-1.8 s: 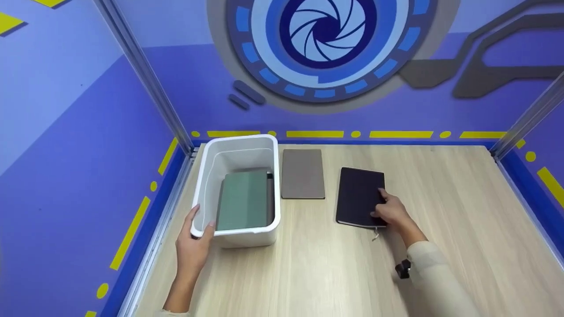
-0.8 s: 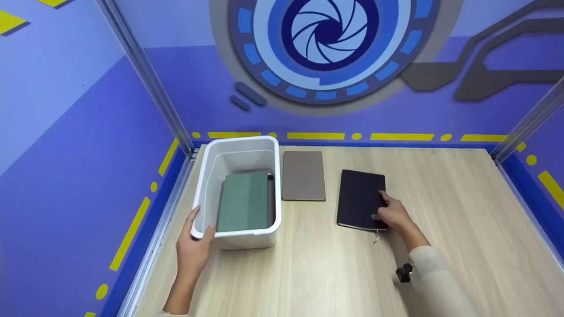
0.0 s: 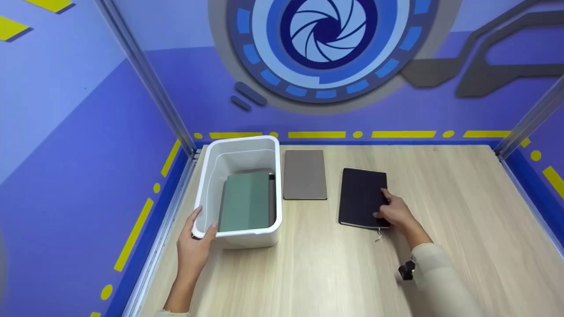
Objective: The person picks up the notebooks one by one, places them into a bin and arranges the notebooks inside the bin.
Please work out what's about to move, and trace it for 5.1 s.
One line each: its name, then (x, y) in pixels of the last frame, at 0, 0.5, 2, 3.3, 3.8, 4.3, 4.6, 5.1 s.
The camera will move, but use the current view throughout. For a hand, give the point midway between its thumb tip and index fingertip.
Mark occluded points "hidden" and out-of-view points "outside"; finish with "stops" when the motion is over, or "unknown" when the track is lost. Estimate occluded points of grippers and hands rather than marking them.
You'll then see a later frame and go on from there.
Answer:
black notebook with ribbon bookmark: (363, 198) (363, 198) (364, 198) (365, 192) (359, 183) (350, 178) (346, 176) (335, 172)
right hand: (382, 204) (382, 204) (383, 204) (384, 197) (380, 189) (371, 184) (367, 182) (356, 178)

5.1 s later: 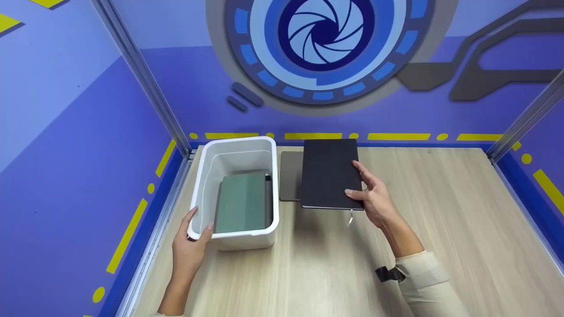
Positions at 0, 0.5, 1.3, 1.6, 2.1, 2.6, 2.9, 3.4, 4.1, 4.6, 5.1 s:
black notebook with ribbon bookmark: (331, 173) (317, 174) (290, 176) (281, 177) (269, 181) (259, 182) (246, 180) (240, 202) stops
right hand: (353, 180) (339, 179) (312, 180) (302, 181) (290, 182) (280, 183) (265, 182) (256, 188) (322, 187) (347, 200) (353, 205)

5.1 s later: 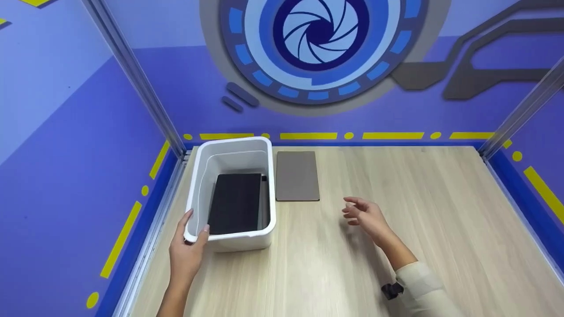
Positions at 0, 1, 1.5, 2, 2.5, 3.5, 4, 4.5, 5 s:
gray-brown notebook: (297, 176) (297, 176) (297, 176) (297, 176) (297, 176) (297, 176) (299, 179) (300, 182) (303, 187)
right hand: (349, 204) (344, 204) (335, 199) (321, 189) (312, 187) (309, 189) (313, 190) (317, 193) (319, 198)

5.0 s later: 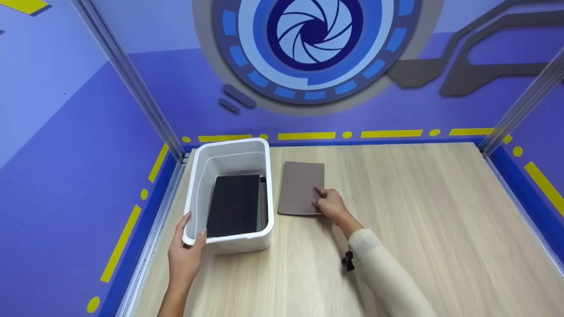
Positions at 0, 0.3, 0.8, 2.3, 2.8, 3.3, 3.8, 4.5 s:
gray-brown notebook: (301, 188) (304, 191) (308, 197) (313, 199) (319, 196) (321, 190) (317, 178) (287, 171)
right hand: (318, 198) (320, 201) (325, 205) (332, 204) (337, 202) (341, 196) (339, 185) (308, 178)

